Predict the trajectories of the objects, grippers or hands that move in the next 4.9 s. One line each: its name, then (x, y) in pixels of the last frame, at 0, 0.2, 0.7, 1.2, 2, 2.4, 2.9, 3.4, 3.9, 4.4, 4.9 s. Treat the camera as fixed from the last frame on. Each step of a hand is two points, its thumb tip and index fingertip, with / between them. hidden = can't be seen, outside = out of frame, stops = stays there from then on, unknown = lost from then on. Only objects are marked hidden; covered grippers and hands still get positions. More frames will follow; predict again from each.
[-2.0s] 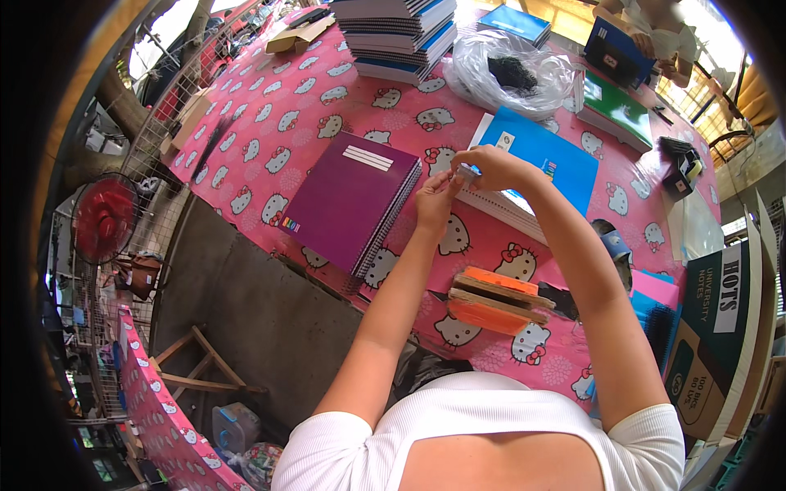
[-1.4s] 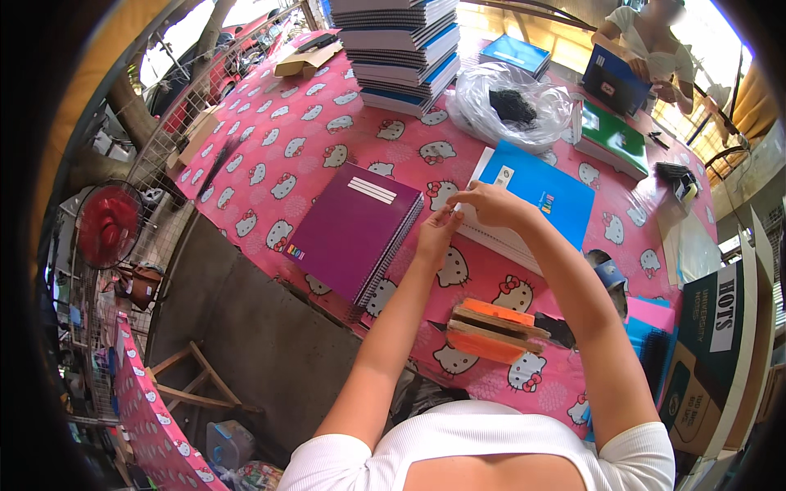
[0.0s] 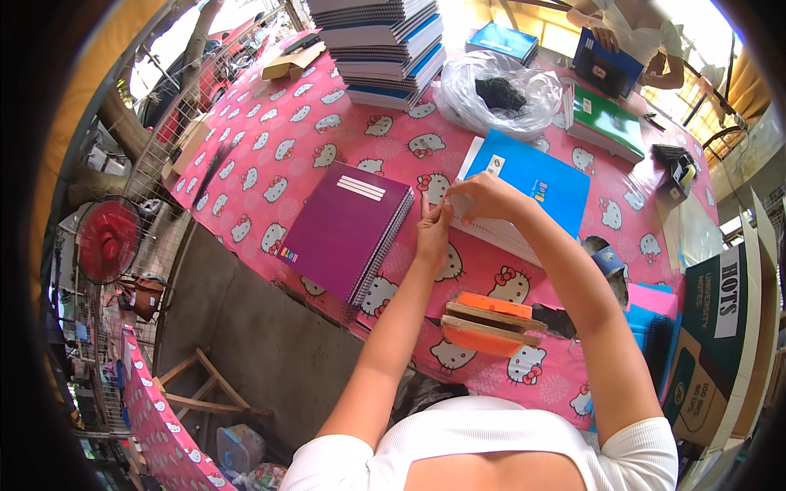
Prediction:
light blue notebook: (531, 187) (530, 187) (532, 188) (528, 188) (529, 173) (521, 173) (510, 209) (482, 290) (499, 326) (499, 327) (492, 330)
black spiral binding coil: hidden hidden hidden hidden hidden hidden hidden hidden hidden (656, 335) (598, 360)
left hand: (448, 204)/(450, 194) (447, 203)/(451, 195) (447, 202)/(449, 190) (441, 209)/(444, 193) (505, 163)/(505, 147) (472, 164)/(459, 144) (445, 221)/(438, 203) (479, 335)/(462, 307) (564, 336)/(573, 326) (568, 348)/(571, 341) (562, 359)/(564, 353)
right hand: (467, 223)/(447, 195) (466, 222)/(448, 194) (463, 218)/(447, 197) (454, 211)/(447, 196) (561, 169)/(584, 128) (567, 213)/(581, 185) (562, 261)/(572, 238) (525, 340)/(536, 326) (651, 335)/(654, 332) (652, 328)/(652, 328) (591, 366)/(593, 355)

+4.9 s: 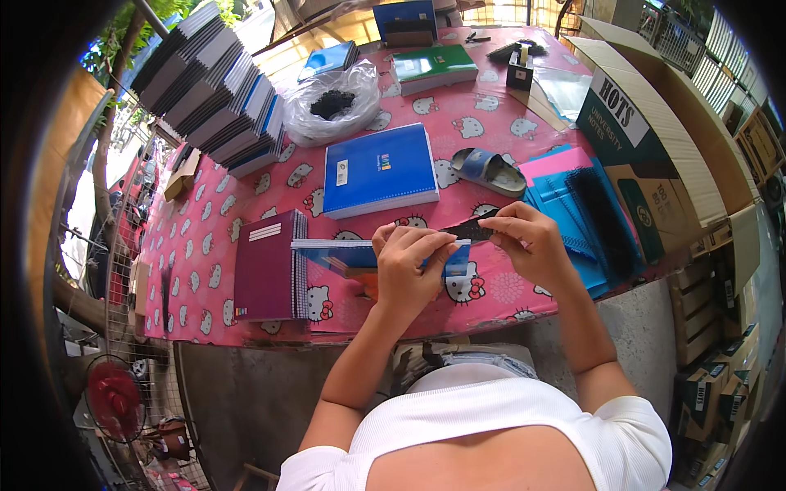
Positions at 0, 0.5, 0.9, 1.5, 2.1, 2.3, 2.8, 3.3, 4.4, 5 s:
light blue notebook: (372, 255) (371, 259) (364, 260) (363, 263) (372, 266) (372, 264) (374, 260) (391, 257) stops
blue slide sandal: (488, 171) (488, 171) (488, 171) (488, 171) (483, 165) (483, 162) (469, 211) (491, 183) (378, 212) (355, 214)
black spiral binding coil: (494, 227) (480, 243) (465, 244) (458, 248) (490, 260) (478, 258) (477, 249) (446, 240) (425, 245) (403, 250)
left hand: (454, 245)/(451, 239) (449, 249)/(440, 235) (443, 253)/(442, 239) (441, 257)/(437, 235) (438, 273)/(430, 256) (434, 267)/(420, 254) (433, 262)/(403, 217) (397, 250)/(371, 239) (354, 252)/(318, 236) (317, 254)/(303, 235)
right hand: (495, 238)/(481, 224) (477, 248)/(476, 235) (459, 249)/(467, 237) (453, 251)/(462, 241) (483, 190)/(498, 179) (495, 180)/(503, 168) (483, 232)/(472, 209) (463, 223)/(438, 196) (402, 230)/(370, 204) (383, 218)/(368, 201)

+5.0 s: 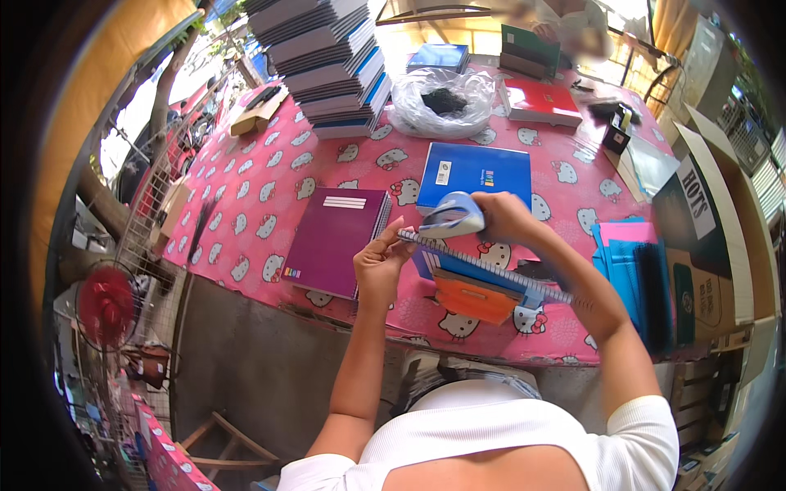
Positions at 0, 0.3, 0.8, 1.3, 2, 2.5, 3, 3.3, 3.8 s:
light blue notebook: (481, 270) (492, 271) (526, 274) (506, 268) (509, 273) (481, 248) (469, 266) stops
blue slide sandal: (452, 217) (574, 189) (568, 228) stops
blue-handled pliers: (620, 319) (620, 319) (620, 319) (620, 319) (620, 319) (615, 312) (603, 327) (551, 343) (527, 333)
black spiral binding coil: (497, 269) (493, 254) (542, 265) (514, 253) (515, 262) (484, 240) (522, 286) stops
left hand: (411, 244)/(402, 220) (412, 242)/(411, 225) (442, 250)/(436, 246) (442, 247)/(437, 229) (437, 253)/(432, 234) (379, 274)/(346, 260) (501, 324)/(497, 316) (503, 326)/(500, 316) (496, 327)/(501, 314)
right hand: (481, 231)/(471, 210) (580, 211)/(585, 198) (437, 236)/(472, 163) (472, 283)/(482, 245) (470, 273)/(488, 240) (602, 325)/(625, 310) (597, 325)/(618, 319) (537, 345)/(551, 335) (510, 349)/(525, 330)

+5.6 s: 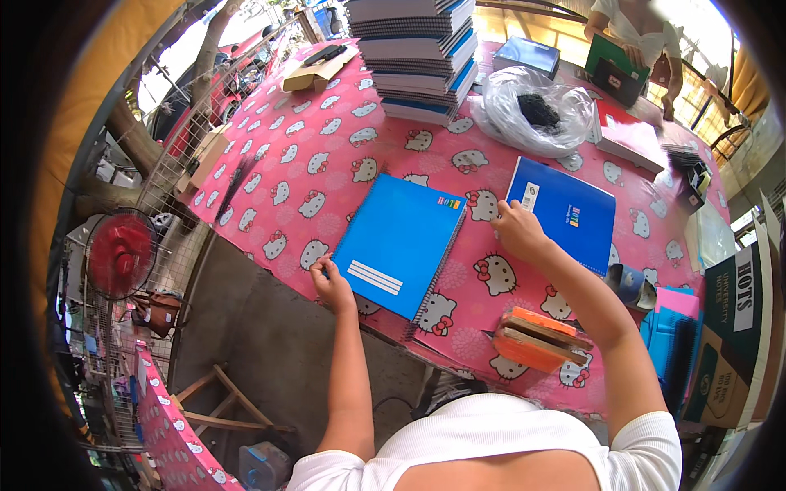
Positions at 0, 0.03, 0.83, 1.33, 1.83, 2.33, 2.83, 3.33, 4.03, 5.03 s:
dark blue notebook: (564, 214) (562, 213) (571, 214) (615, 323) (593, 326) (544, 308) (547, 328) (557, 335) (553, 340) (547, 337)
black spiral binding coil: hidden hidden hidden hidden hidden hidden hidden (665, 333) (631, 360) (628, 369)
left hand: (327, 259)/(328, 258) (327, 259)/(327, 258) (489, 265)/(469, 237) (574, 321)/(562, 307) (543, 341)/(533, 330) (612, 368)/(628, 336) (611, 352)/(616, 344) (612, 354)/(619, 346) (609, 361)/(612, 350) (598, 360)/(605, 347)
right hand: (501, 231)/(495, 228) (501, 232)/(496, 230) (525, 209)/(516, 193) (628, 321)/(665, 288) (598, 331)/(601, 326) (568, 354)/(576, 339) (670, 336)/(676, 337) (667, 337)/(670, 323) (626, 367)/(631, 351) (626, 365)/(633, 355)

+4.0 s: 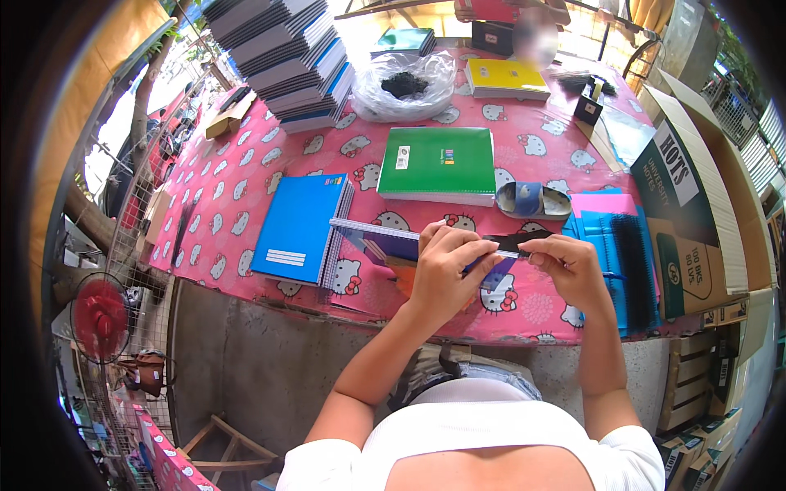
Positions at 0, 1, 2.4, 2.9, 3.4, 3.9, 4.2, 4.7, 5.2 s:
dark blue notebook: (415, 249) (412, 249) (420, 252) (416, 251) (438, 257) stops
blue slide sandal: (533, 200) (533, 200) (535, 193) (526, 229) (497, 216) (503, 198) (453, 206) (417, 190) (414, 177)
black spiral binding coil: (531, 253) (525, 260) (531, 264) (525, 264) (500, 253) (482, 248) (477, 241) (463, 240) (442, 235)
left hand: (497, 258)/(494, 245) (488, 262)/(485, 245) (478, 264)/(467, 247) (479, 258)/(467, 235) (450, 257)/(433, 237) (423, 249)/(399, 235) (414, 243)/(393, 223) (377, 231)/(355, 213) (361, 233)/(345, 210)
right hand: (529, 262)/(525, 243) (521, 257)/(521, 243) (548, 222)/(561, 196) (526, 253)/(511, 221) (513, 236)/(497, 208) (482, 237)/(465, 203) (471, 225)/(452, 201) (435, 217)/(413, 187) (412, 215)/(393, 189)

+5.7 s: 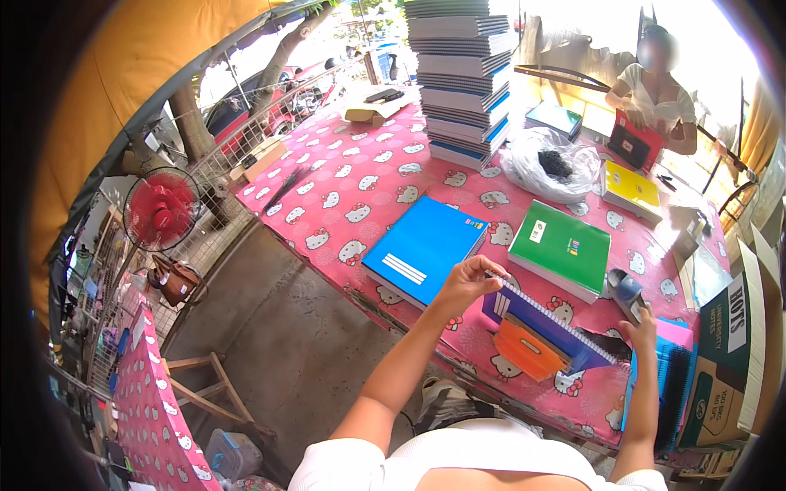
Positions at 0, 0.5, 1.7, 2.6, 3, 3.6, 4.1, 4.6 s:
dark blue notebook: (547, 328) (534, 270) (528, 315) (436, 256) (422, 250) (427, 246) stops
green notebook: (561, 248) (561, 248) (561, 248) (561, 248) (561, 248) (565, 245) (567, 248) (574, 302)
black spiral binding coil: (555, 319) (593, 263) (570, 338) (477, 278) (461, 281) (463, 267) (463, 267) hidden
left hand: (503, 281)/(503, 270) (557, 363)/(550, 357) (541, 373)/(546, 365) (351, 258)/(365, 249) (346, 255)/(364, 260) (437, 248)/(433, 239) (538, 325)/(525, 278) (536, 289)/(528, 270)
right hand: (628, 322)/(641, 308) (633, 411)/(643, 394) (625, 389)/(630, 381) (489, 232)/(497, 211) (475, 216)/(477, 216) (522, 259)/(517, 247) (533, 259)/(525, 241) (601, 333)/(611, 314)

